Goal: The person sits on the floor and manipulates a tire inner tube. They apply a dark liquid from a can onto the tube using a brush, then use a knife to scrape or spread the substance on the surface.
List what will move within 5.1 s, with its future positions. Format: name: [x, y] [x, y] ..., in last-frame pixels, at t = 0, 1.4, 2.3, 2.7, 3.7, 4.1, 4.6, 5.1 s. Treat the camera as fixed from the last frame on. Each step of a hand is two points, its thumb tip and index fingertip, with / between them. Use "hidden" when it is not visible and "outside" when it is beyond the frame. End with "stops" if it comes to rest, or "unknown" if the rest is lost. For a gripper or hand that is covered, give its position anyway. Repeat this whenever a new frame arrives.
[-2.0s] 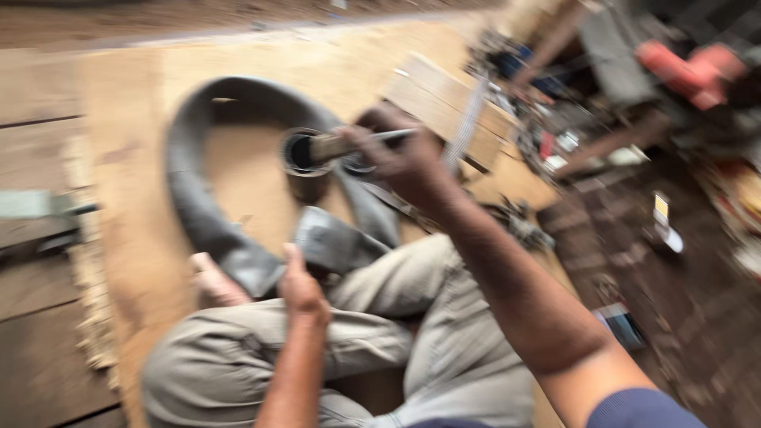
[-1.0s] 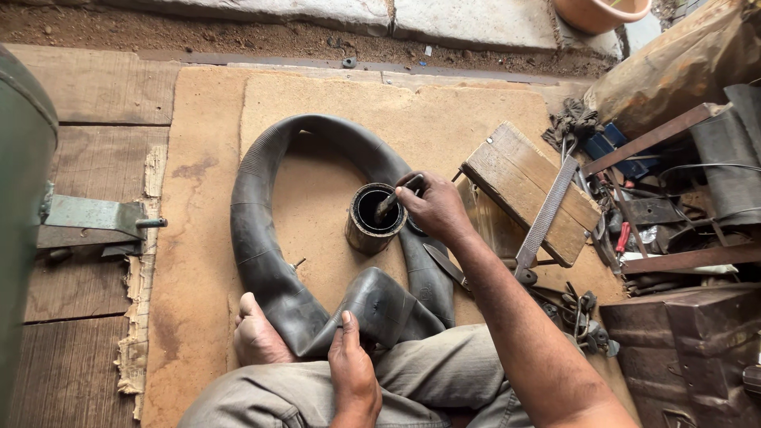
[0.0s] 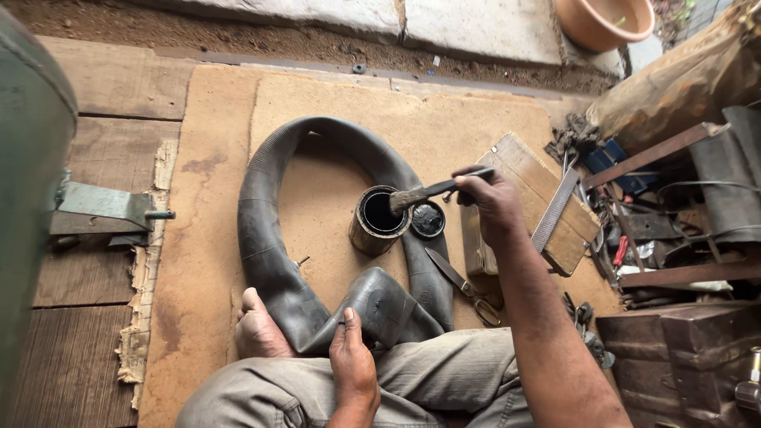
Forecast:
dark-handled glue brush: [440, 188] [446, 188] [449, 306] [445, 310] [439, 312] [436, 312] [428, 323] [431, 321]
left hand: [343, 310]/[366, 306] [349, 304]/[369, 301] [361, 304]/[376, 321] [365, 306]/[381, 324] [367, 305]/[385, 316] [366, 305]/[385, 313] [364, 302]/[379, 319] [362, 305]/[380, 319]
right hand: [461, 180]/[457, 176] [479, 177]/[471, 178] [474, 303]/[470, 292] [469, 308]/[464, 299] [456, 311]/[456, 304] [454, 311]/[455, 305] [443, 319]/[444, 312] [446, 320]/[445, 315]

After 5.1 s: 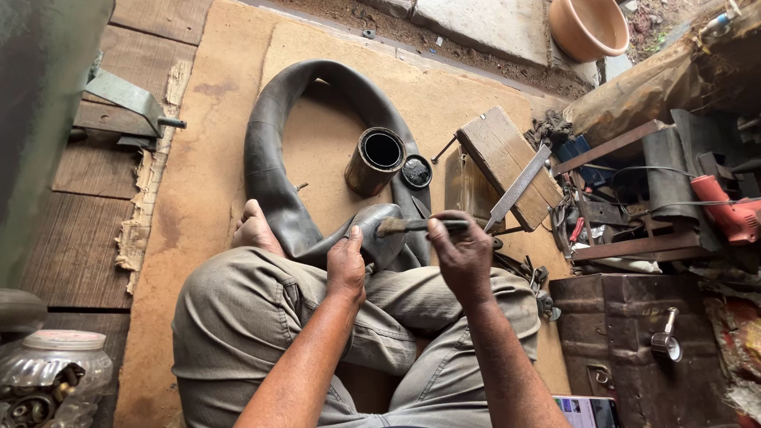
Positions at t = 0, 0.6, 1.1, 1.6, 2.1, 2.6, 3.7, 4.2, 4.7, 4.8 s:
dark-handled glue brush: [420, 225] [424, 221] [412, 232] [426, 219] [419, 223] [419, 221] [428, 129] [400, 132] stops
right hand: [433, 223]/[432, 222] [439, 219]/[438, 218] [427, 225]/[425, 225] [438, 218]/[437, 217] [427, 217]/[429, 216] [427, 218]/[429, 218] [437, 125]/[440, 126] [396, 135]/[399, 137] [399, 136]/[401, 137] [410, 128]/[416, 127]

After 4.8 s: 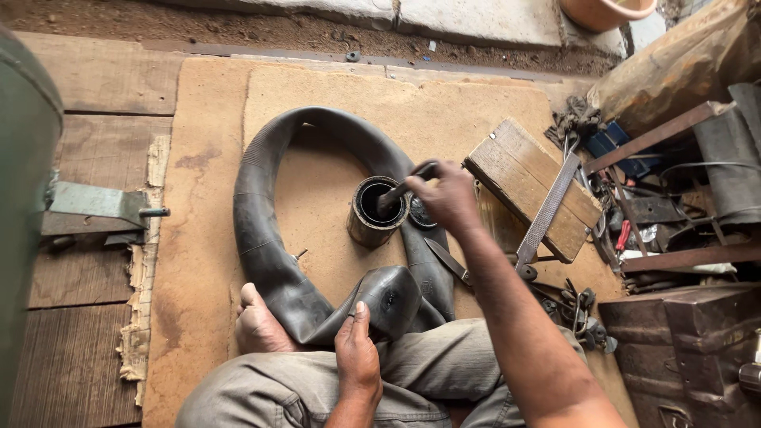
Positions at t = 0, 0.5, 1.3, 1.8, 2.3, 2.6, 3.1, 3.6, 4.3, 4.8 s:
dark-handled glue brush: [402, 188] [455, 174] [465, 204] [455, 285] [452, 296] [442, 304] [433, 309] [429, 309] [426, 319] [427, 321]
right hand: [408, 180]/[415, 176] [488, 165]/[489, 163] [504, 197]/[495, 196] [479, 276]/[478, 271] [474, 292]/[475, 286] [457, 297]/[467, 295] [443, 302]/[453, 300] [439, 305]/[447, 301] [434, 313]/[441, 313] [432, 318]/[439, 316]

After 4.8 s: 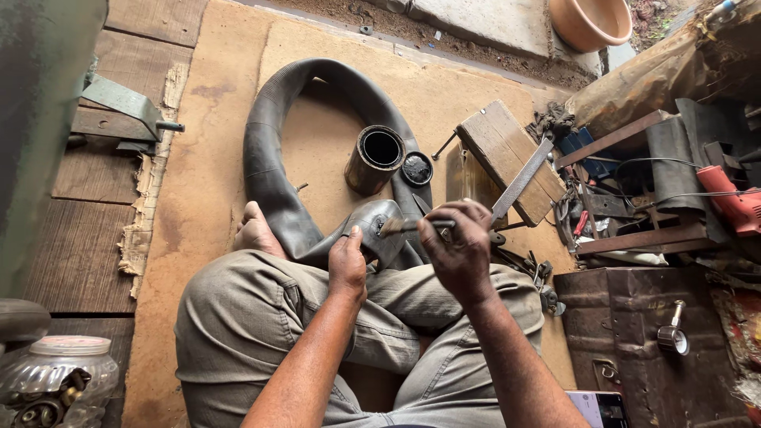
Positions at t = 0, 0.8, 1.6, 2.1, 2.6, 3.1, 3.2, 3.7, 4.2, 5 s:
dark-handled glue brush: [415, 225] [427, 213] [411, 229] [410, 232] [407, 227] [414, 223] [410, 228] [413, 221] [413, 221] [406, 220]
right hand: [420, 222]/[425, 222] [432, 220]/[435, 208] [420, 238]/[421, 227] [416, 237]/[418, 225] [411, 234]/[415, 225] [421, 228]/[425, 221] [413, 232]/[418, 225] [417, 224]/[420, 220] [417, 225]/[419, 216] [407, 222]/[415, 212]

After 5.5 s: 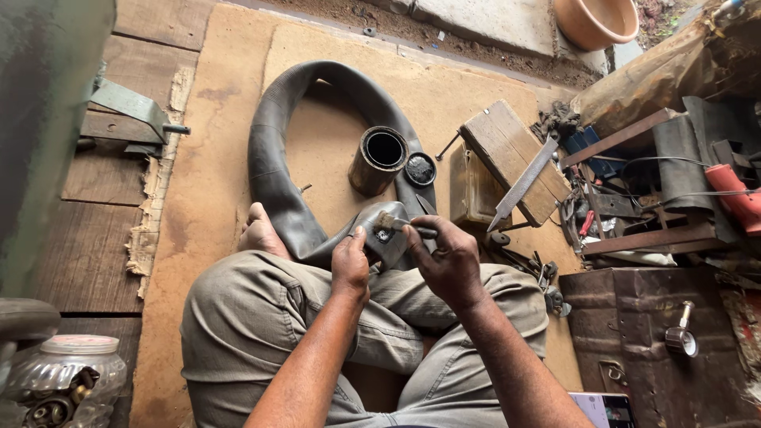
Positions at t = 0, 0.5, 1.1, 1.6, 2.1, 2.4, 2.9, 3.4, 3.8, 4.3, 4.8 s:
dark-handled glue brush: [407, 226] [430, 210] [416, 212] [427, 205] [425, 214] [422, 214] [407, 222] [410, 219] [420, 218] [414, 221] [410, 230]
right hand: [407, 231]/[413, 222] [436, 213]/[442, 208] [422, 205]/[424, 207] [435, 202]/[441, 202] [429, 214]/[433, 211] [428, 224]/[429, 210] [410, 231]/[413, 218] [417, 225]/[417, 217] [429, 225]/[431, 217] [419, 226]/[419, 218] [414, 233]/[419, 226]

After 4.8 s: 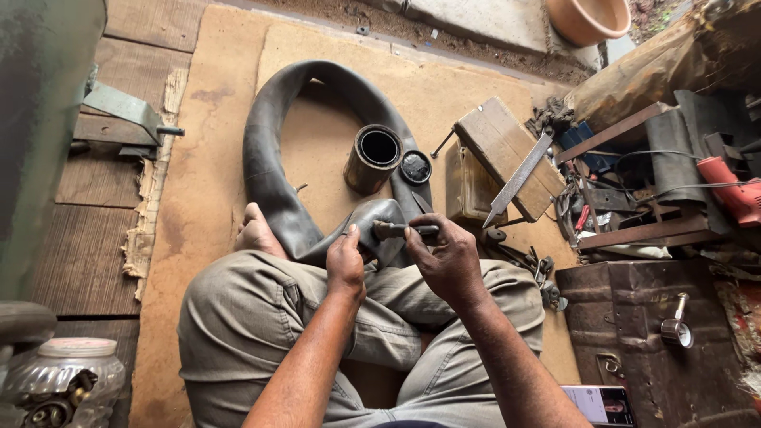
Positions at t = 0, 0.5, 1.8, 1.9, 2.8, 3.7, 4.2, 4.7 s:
dark-handled glue brush: [404, 229] [405, 219] [462, 222] [482, 214] [421, 236] [434, 224] [410, 234] [404, 227]
right hand: [409, 232]/[413, 226] [410, 217]/[412, 214] [474, 215]/[465, 208] [496, 215]/[484, 208] [410, 235]/[411, 226] [425, 223]/[424, 216] [399, 239]/[401, 226] [393, 238]/[393, 226]

